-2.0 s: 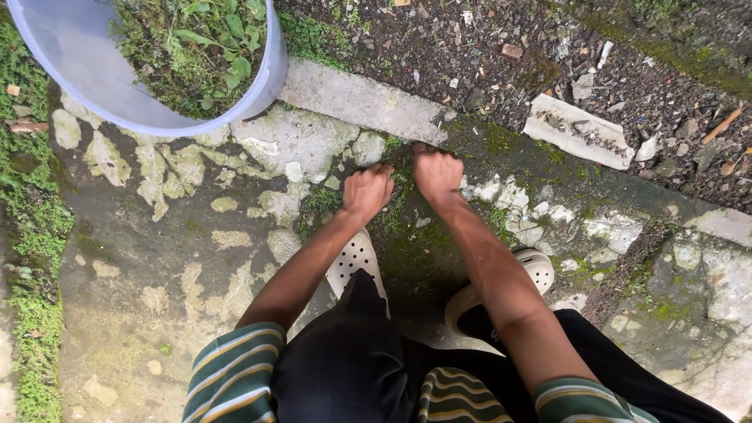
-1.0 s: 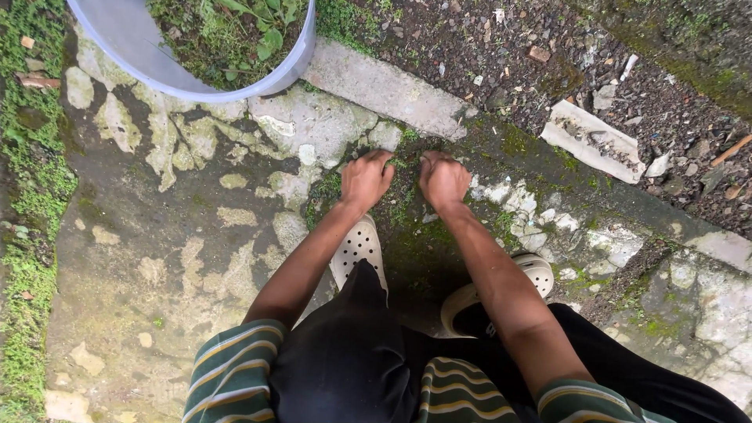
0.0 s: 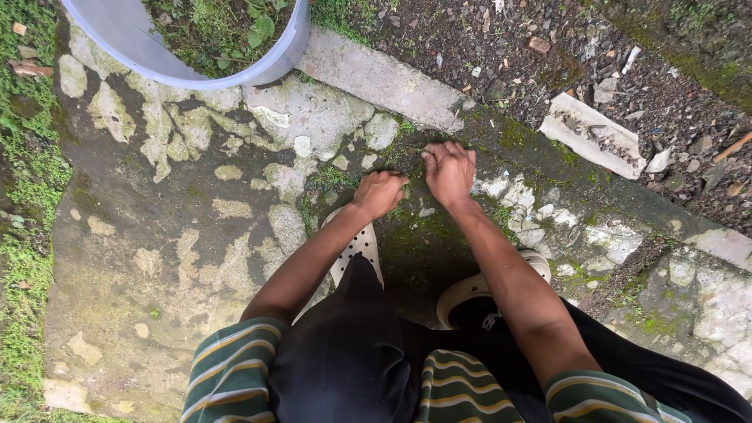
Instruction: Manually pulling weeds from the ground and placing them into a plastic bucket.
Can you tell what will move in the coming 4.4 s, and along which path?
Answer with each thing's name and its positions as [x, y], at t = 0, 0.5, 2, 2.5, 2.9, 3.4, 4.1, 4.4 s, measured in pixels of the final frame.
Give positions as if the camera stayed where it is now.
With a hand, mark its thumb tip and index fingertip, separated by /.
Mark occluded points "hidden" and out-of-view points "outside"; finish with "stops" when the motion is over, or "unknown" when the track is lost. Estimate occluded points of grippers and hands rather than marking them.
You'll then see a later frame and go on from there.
translucent blue plastic bucket: [188, 12] [188, 12] [188, 12] [188, 12] outside outside outside [145, 1]
left hand: [400, 195]/[405, 187] [404, 181]/[407, 174] [151, 4]/outside [176, 30]/[174, 29] [235, 69]/[217, 62] [259, 65]/[236, 60] [239, 69]/[221, 82] [201, 102]/[198, 112]
right hand: [425, 156]/[427, 152] [427, 157]/[430, 152] [197, 26]/outside [248, 4]/[243, 3] [305, 10]/outside [296, 18]/[280, 19] [244, 12]/[254, 33] outside

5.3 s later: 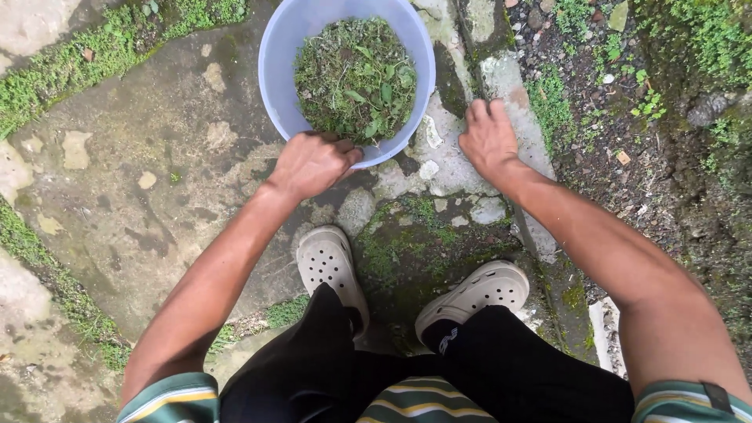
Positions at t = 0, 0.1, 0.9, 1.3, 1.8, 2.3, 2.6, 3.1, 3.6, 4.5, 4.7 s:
left hand: [355, 169]/[342, 165] [355, 171]/[343, 165] [378, 147]/[361, 137] [371, 141]/[347, 144] [372, 141]/[355, 138] [373, 139]/[356, 136] [374, 138]/[354, 138] [369, 141]/[346, 145] [370, 148]/[354, 141] [380, 139]/[364, 144] [398, 138]/[377, 144]
right hand: [486, 142]/[485, 140] [488, 142]/[488, 139] [408, 72]/[403, 65] [480, 140]/[485, 141] [503, 145]/[497, 141] [503, 136]/[493, 144] [443, 58]/[462, 63] [472, 94]/[481, 102] [474, 97]/[474, 92] [416, 82]/[412, 78] [575, 42]/[564, 38]

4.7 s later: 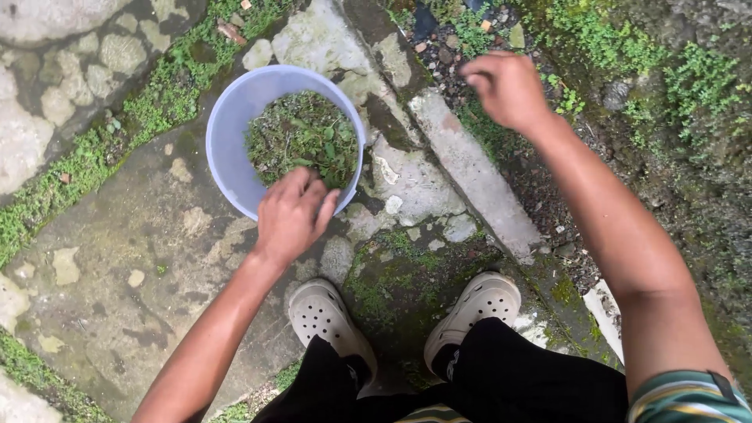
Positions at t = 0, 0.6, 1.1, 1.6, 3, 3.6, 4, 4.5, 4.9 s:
handful of small-leaved green weeds: [484, 129] [484, 129] [484, 129] [484, 129] [495, 153] [504, 159] [516, 144] [476, 128] [493, 111]
left hand: [335, 192]/[321, 200] [406, 156]/[396, 151] [395, 171]/[388, 161] [393, 170]/[388, 163] [396, 168]/[393, 160] [396, 165]/[393, 157] [398, 164]/[395, 156] [396, 165]/[394, 155] [403, 167]/[390, 159]
right hand: [466, 74]/[457, 73] [492, 124]/[494, 127] [500, 112]/[493, 108] [495, 145]/[478, 128] [508, 156]/[496, 147] [514, 166]/[499, 155] [521, 148]/[506, 137] [499, 136]/[482, 126] [499, 112]/[488, 105]

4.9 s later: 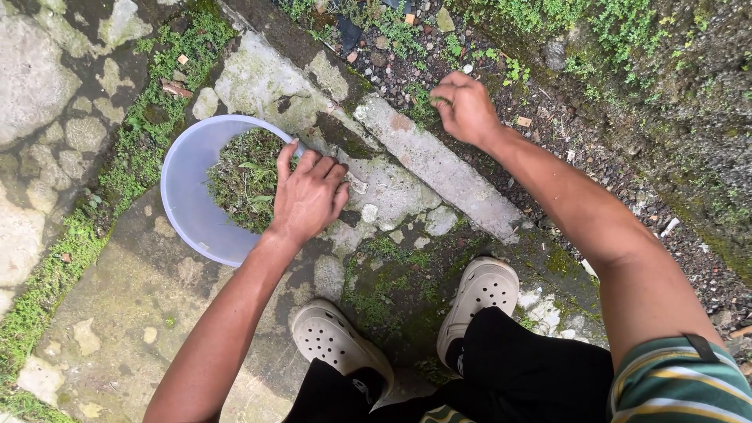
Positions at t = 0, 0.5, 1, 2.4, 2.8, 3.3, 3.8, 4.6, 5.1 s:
handful of small-leaved green weeds: [438, 102] [417, 114] [444, 69] [433, 117] [430, 115] [444, 94] [427, 125] [438, 106] [273, 153]
left hand: [348, 184]/[336, 178] [347, 185]/[333, 186] [347, 183]/[336, 181] [346, 187]/[333, 188] [346, 188]/[334, 184] [347, 189]/[335, 183] [347, 183]/[342, 175] [347, 186]/[336, 181] [237, 181]/[242, 185]
right hand: [440, 103]/[427, 99] [435, 117]/[419, 121] [462, 79]/[444, 81] [445, 114]/[434, 114] [447, 123]/[428, 111] [448, 102]/[436, 99] [437, 126]/[424, 123] [453, 102]/[435, 103] [261, 168]/[247, 146]

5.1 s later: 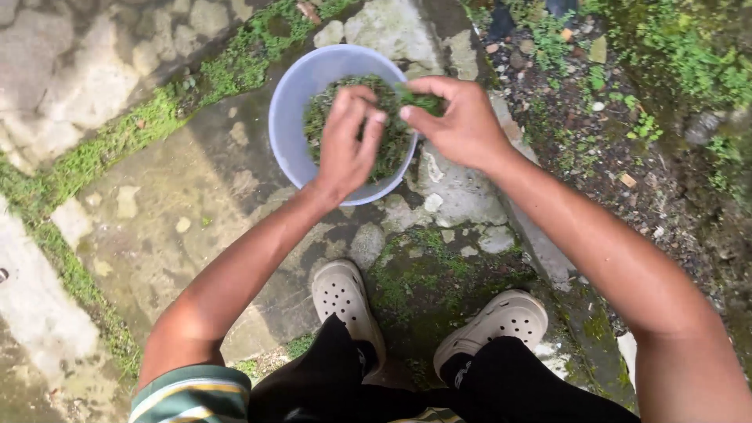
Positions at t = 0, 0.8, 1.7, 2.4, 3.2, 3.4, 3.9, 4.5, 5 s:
left hand: [379, 114]/[377, 121] [319, 158]/[321, 150] [419, 207]/[421, 171] [419, 209]/[421, 176] [424, 206]/[423, 168] [423, 206]/[422, 168] [420, 206]/[422, 175] [425, 206]/[423, 168] [423, 204]/[422, 166]
right hand: [404, 112]/[398, 86] [523, 133]/[516, 124] [565, 135]/[560, 131] [550, 135]/[550, 129] [562, 130]/[553, 125] [573, 128]/[558, 127] [546, 136]/[538, 128] [545, 127]/[542, 125] [547, 139]/[543, 111]

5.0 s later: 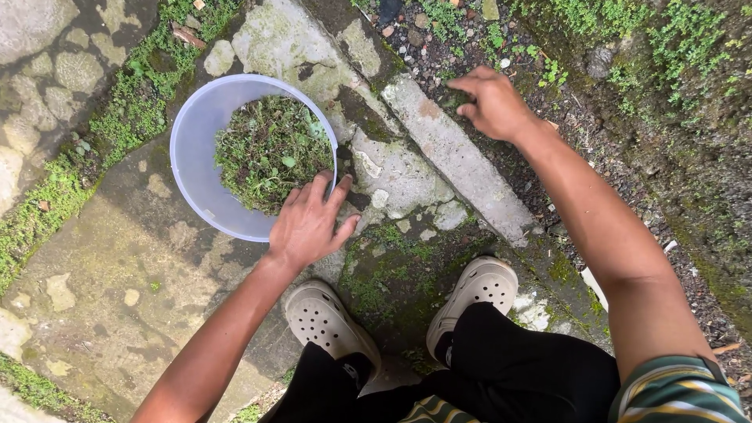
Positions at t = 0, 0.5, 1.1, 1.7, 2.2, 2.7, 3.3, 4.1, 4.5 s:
bright green leafy weed sprig: [552, 73] [552, 73] [552, 73] [552, 73] [552, 73] [552, 73] [555, 76] [567, 71] [536, 96]
left hand: [357, 215]/[345, 176] [357, 217]/[344, 177] [357, 217]/[344, 177] [358, 218]/[345, 179] [360, 218]/[346, 179] [339, 212]/[347, 188] [352, 214]/[351, 180] stops
right hand: [459, 113]/[448, 85] [478, 98]/[455, 100] [453, 77]/[441, 76] [449, 85]/[452, 73] [443, 60]/[436, 63] [319, 147]/[305, 144] [557, 78]/[558, 83] [573, 78]/[562, 93] [548, 103]/[541, 107]

